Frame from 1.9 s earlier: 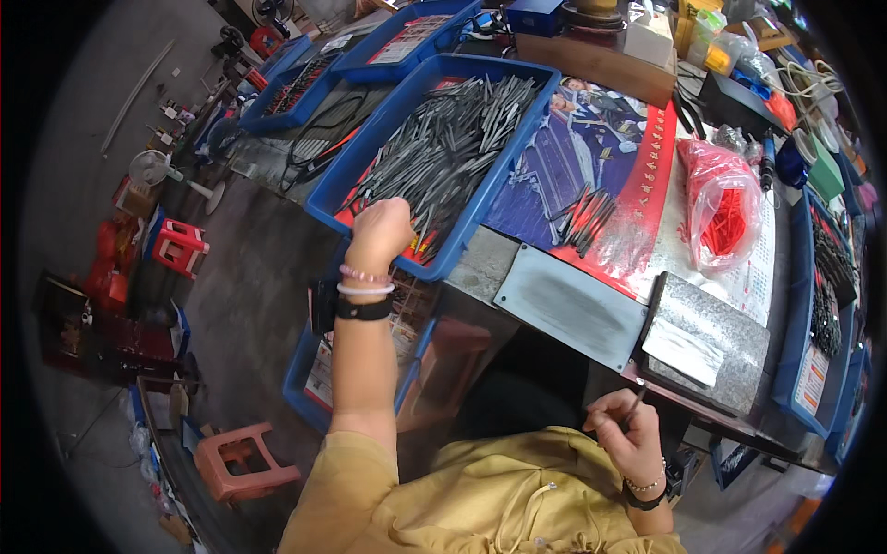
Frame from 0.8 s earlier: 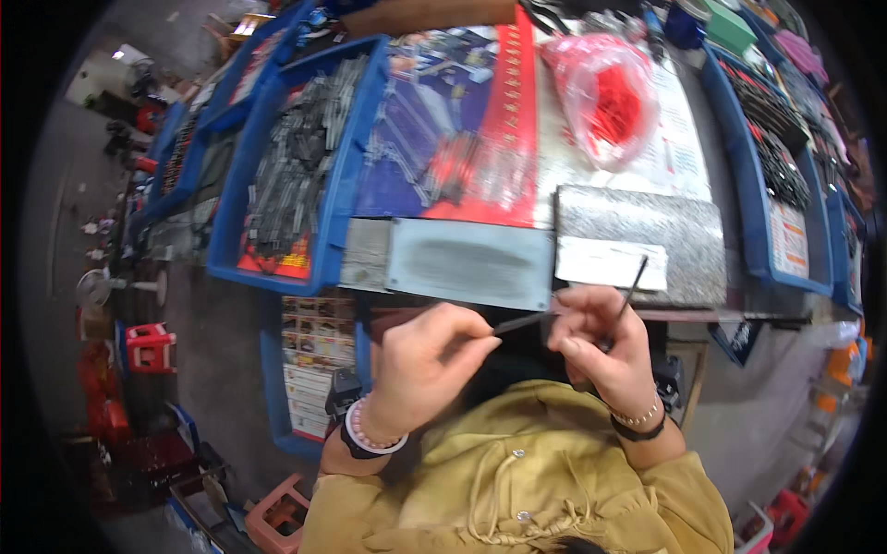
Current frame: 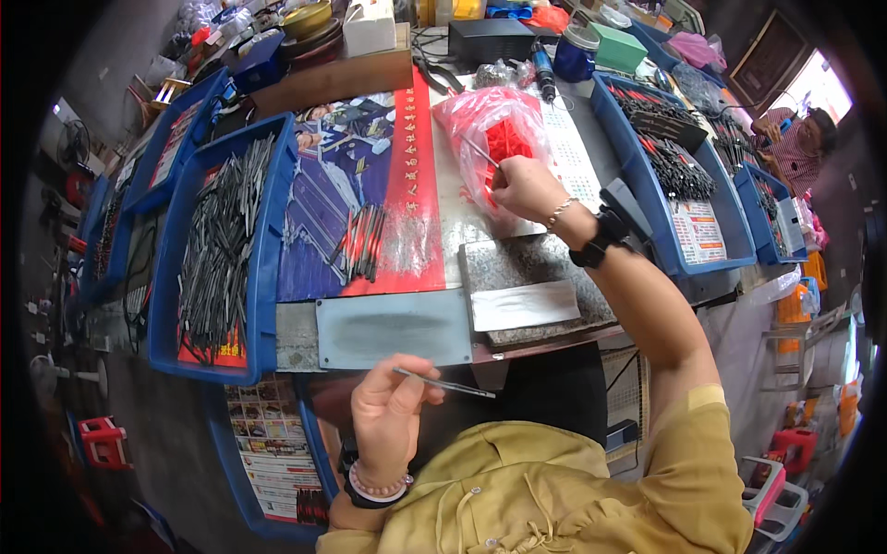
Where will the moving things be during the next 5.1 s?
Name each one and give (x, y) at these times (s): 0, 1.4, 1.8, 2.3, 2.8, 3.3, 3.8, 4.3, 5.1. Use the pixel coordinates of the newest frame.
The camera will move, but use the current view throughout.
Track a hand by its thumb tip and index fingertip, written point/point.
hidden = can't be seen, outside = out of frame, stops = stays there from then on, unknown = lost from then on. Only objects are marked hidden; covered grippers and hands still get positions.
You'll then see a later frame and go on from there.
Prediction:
black-handled screwdriver: (496, 166) (426, 135) (437, 309) (564, 387) (573, 394) (482, 410) (502, 405) (556, 412) (550, 431)
thin black strip: (445, 384) (415, 363) (365, 331) (506, 397) (503, 385) (428, 377) (435, 375) (495, 382) (492, 394)
thin red plastic insert: hidden hidden hidden (512, 373) (511, 372) (447, 369) (459, 365) (497, 374) (493, 388)
left hand: (414, 378)/(423, 363) (400, 341)/(410, 328) (367, 314)/(373, 288) (463, 361)/(479, 355) (465, 357)/(491, 352) (410, 342)/(428, 345) (416, 341)/(430, 342) (463, 359)/(483, 349) (471, 374)/(485, 366)
right hand: (500, 198)/(503, 195) (451, 177)/(452, 182) (450, 354)/(472, 329) (530, 393)/(520, 367) (531, 390)/(523, 369) (484, 413)/(491, 376) (499, 407)/(506, 366) (519, 399)/(511, 373) (508, 420)/(501, 393)

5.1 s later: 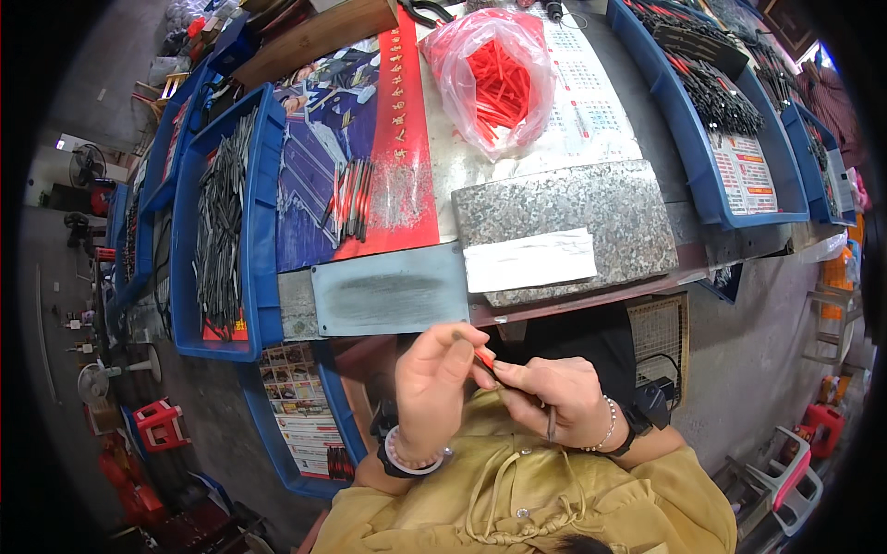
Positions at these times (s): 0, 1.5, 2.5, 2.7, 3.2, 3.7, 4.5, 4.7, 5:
black-handled screwdriver: (550, 414) (625, 308) (574, 287) (586, 284) (528, 301) (612, 301) (643, 292) (620, 312) (603, 319)
thin black strip: (485, 367) (473, 292) (514, 275) (493, 281) (495, 280) (497, 280) (508, 304) (503, 340) (502, 355)
thin red plastic insert: (486, 360) (497, 286) (506, 279) (509, 277) (511, 275) (514, 274) (528, 299) (527, 334) (518, 348)
left hand: (459, 345)/(478, 334) (460, 297)/(462, 308) (499, 288)/(505, 277) (485, 286)/(483, 281) (482, 289)/(480, 287) (481, 288)/(482, 283) (459, 321)/(462, 309) (470, 347)/(470, 339) (482, 361)/(492, 347)
right hand: (507, 396)/(495, 368) (529, 270)/(527, 261) (528, 275)/(533, 265) (533, 277)/(533, 271) (489, 287)/(498, 277) (550, 279)/(531, 246) (632, 283)/(610, 267) (576, 317)/(566, 303) (547, 333)/(545, 327)

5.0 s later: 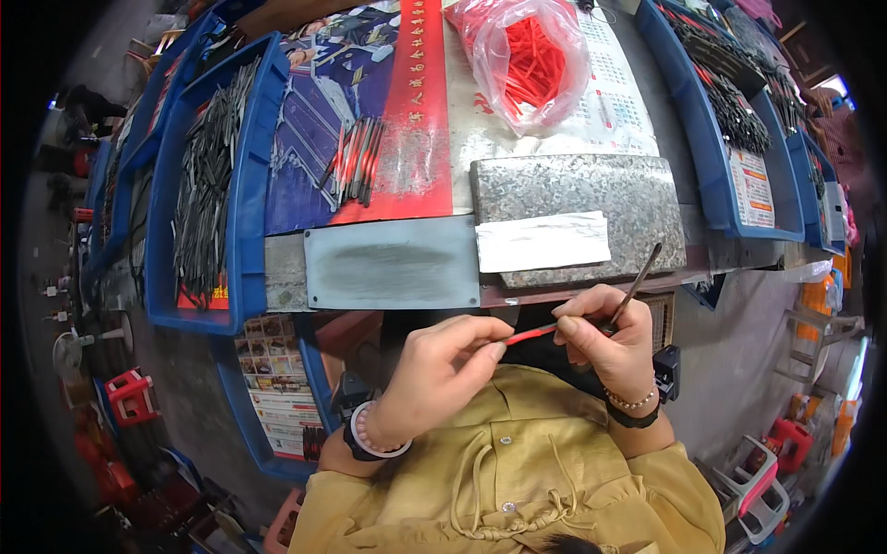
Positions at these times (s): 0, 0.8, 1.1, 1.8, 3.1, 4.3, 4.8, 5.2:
black-handled screwdriver: (619, 310) (582, 262) (577, 258) (715, 281) (670, 309) (598, 329) (582, 336) (564, 353)
thin black strip: (513, 339) (460, 319) (459, 317) (537, 256) (363, 171) hidden hidden hidden
thin red plastic insert: (531, 334) (482, 306) (483, 302) (562, 250) (380, 138) hidden hidden hidden
left hand: (492, 345)/(501, 330) (443, 326)/(465, 306) (440, 324)/(462, 307) (518, 269)/(521, 260) (358, 195)/(354, 195) (248, 270)/(239, 262) (248, 263)/(239, 268) (210, 280)/(209, 281)
right hand: (563, 320)/(559, 314) (521, 275)/(518, 274) (518, 271)/(516, 271) (742, 260)/(670, 246) (677, 284)/(646, 288) (563, 321)/(550, 334) (546, 341)/(543, 347) (534, 361)/(533, 356)

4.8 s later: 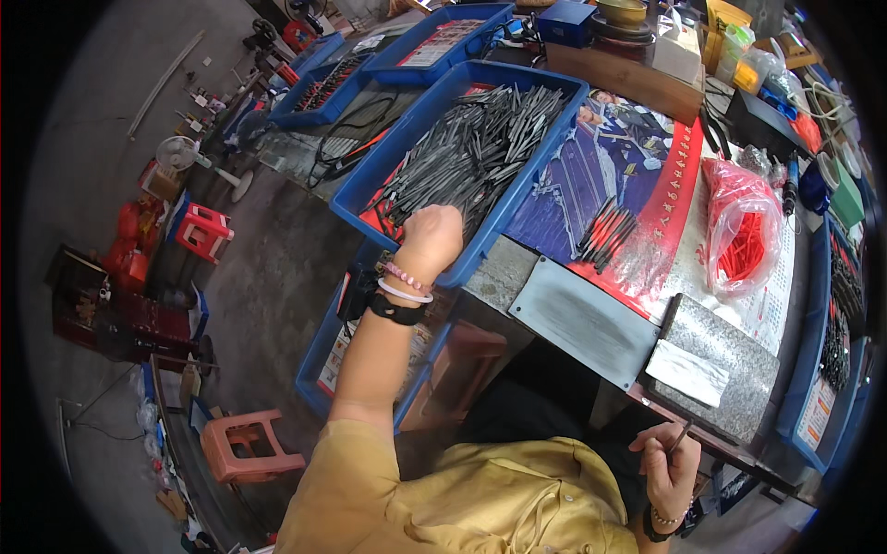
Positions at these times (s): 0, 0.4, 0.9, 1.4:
black-handled screwdriver: (672, 449) (651, 456) (699, 425) (706, 431)
thin black strip: hidden hidden (643, 397) (630, 414)
left hand: (453, 235)/(441, 233) (429, 225)/(425, 224) (606, 403)/(614, 390) (627, 421)/(637, 401)
right hand: (649, 439)/(642, 443) (629, 450)/(630, 446) (655, 427)/(674, 394) (667, 427)/(672, 422)

